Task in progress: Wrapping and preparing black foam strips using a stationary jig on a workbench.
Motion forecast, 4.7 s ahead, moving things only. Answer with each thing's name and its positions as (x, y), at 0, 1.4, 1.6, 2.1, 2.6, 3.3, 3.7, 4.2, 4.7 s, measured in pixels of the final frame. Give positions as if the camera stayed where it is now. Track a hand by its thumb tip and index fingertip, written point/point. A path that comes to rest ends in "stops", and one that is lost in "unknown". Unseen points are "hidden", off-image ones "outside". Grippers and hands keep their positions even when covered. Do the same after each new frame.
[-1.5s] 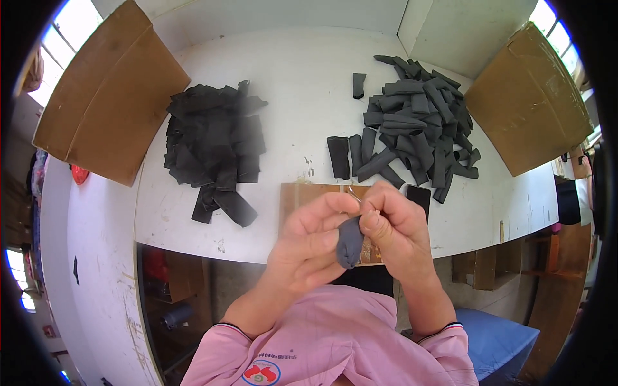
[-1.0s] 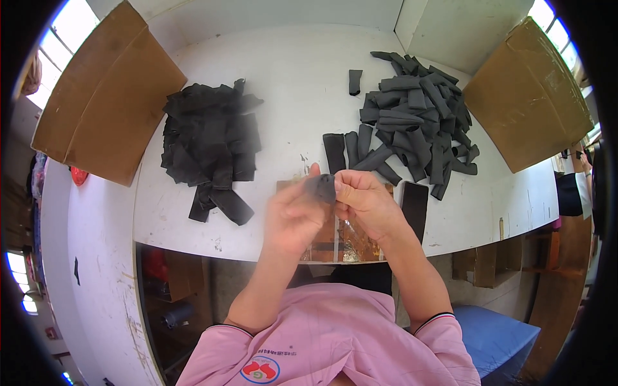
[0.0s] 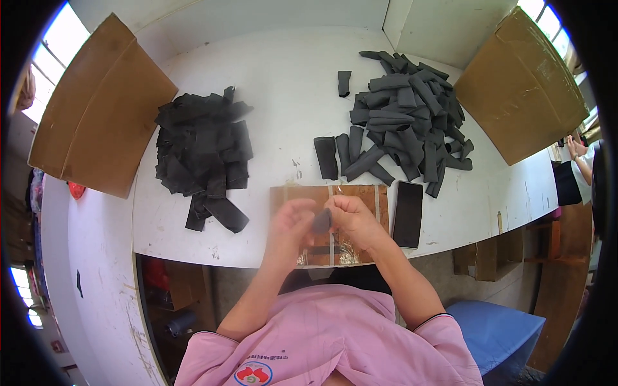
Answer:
dark grey fabric sleeve: (322, 221) (308, 213) (310, 215) (318, 217) (422, 97) (412, 104) stops
dark grey fabric sleeve: (227, 213) (227, 213) (227, 213) (227, 213) (227, 213) (293, 242) (298, 256) (303, 263) (300, 232)
left hand: (309, 213)/(313, 199) (287, 206)/(292, 203) (278, 198)/(284, 198) (300, 206)/(299, 205) (271, 214)/(264, 206) (290, 245)/(281, 243) (275, 232)/(288, 223) (297, 261)/(302, 256) (304, 243)/(305, 239)
right hand: (325, 207)/(327, 218) (324, 226)/(336, 222) (320, 226)/(334, 225) (323, 228)/(338, 224) (390, 137)/(370, 166) (296, 236)/(304, 217) (314, 249)/(316, 247) (317, 261)/(318, 253) (319, 242)/(321, 237)

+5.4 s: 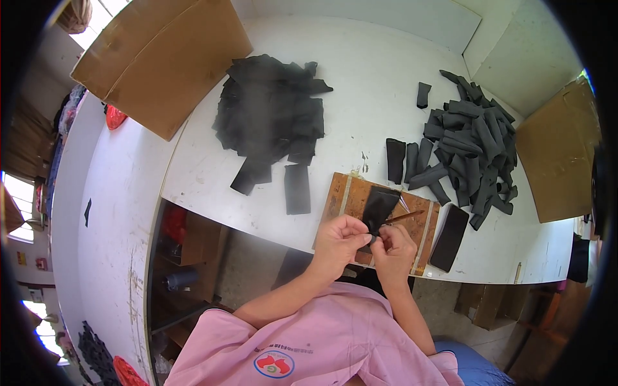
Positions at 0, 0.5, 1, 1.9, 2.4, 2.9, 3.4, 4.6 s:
dark grey fabric sleeve: (378, 212) (375, 226) (398, 245) (398, 219) (391, 222) (409, 222) (408, 222) (388, 211)
left hand: (367, 237)/(365, 232) (362, 234)/(366, 223) (386, 243)/(390, 231) (382, 206)/(396, 188) (383, 210)/(384, 193) (400, 220)/(403, 212) (413, 229)/(415, 223) (395, 209)/(395, 203)
right hand: (377, 238)/(380, 235) (379, 235)/(377, 243) (401, 241)/(404, 240) (405, 208)/(400, 223) (393, 209)/(390, 220) (404, 228)/(407, 212) (392, 227)/(395, 224) (380, 228)/(393, 229)

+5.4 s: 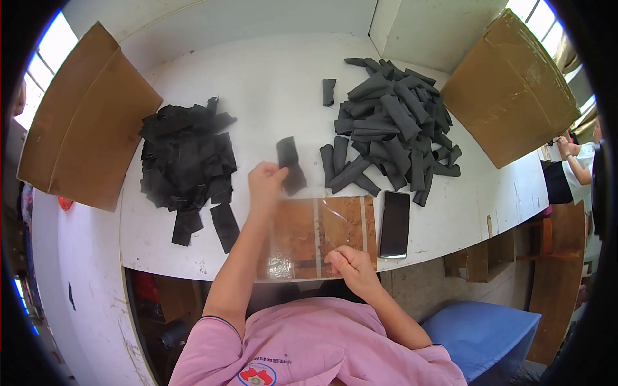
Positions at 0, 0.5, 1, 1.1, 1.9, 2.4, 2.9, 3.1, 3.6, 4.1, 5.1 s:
dark grey fabric sleeve: (291, 165) (294, 271) (307, 285) (308, 286) (314, 296) (297, 294) (294, 262) (302, 261) (288, 255) (300, 267) (315, 283)
left hand: (285, 172)/(280, 171) (282, 274)/(272, 250) (282, 302)/(286, 287) (285, 304)/(287, 291) (298, 311)/(297, 305) (299, 302)/(298, 305) (298, 282)/(292, 282) (304, 288)/(297, 281) (292, 273)/(286, 268) (302, 286)/(298, 273) (314, 287)/(311, 276)
right hand: (333, 254)/(330, 264) (292, 272)/(292, 268) (317, 268)/(315, 263) (317, 270)/(315, 266) (317, 283)/(314, 280) (324, 284)/(335, 283) (315, 282)/(313, 278) (319, 277)/(317, 274) (311, 272)/(310, 269) (312, 280)/(313, 278) (317, 279)/(320, 276)

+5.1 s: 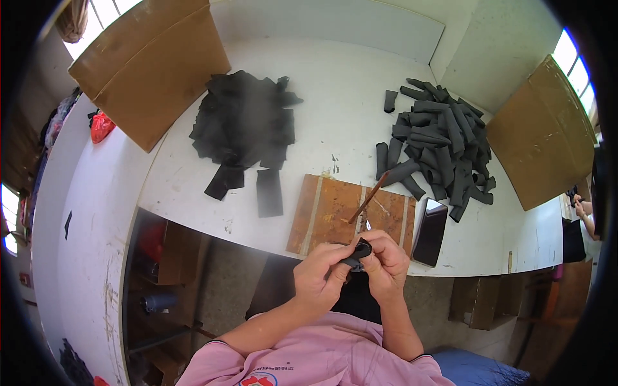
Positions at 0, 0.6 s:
dark grey fabric sleeve: (357, 256) (362, 244)
left hand: (352, 263)/(354, 249) (360, 251)/(361, 214)
right hand: (359, 253)/(362, 252) (371, 234)/(376, 233)

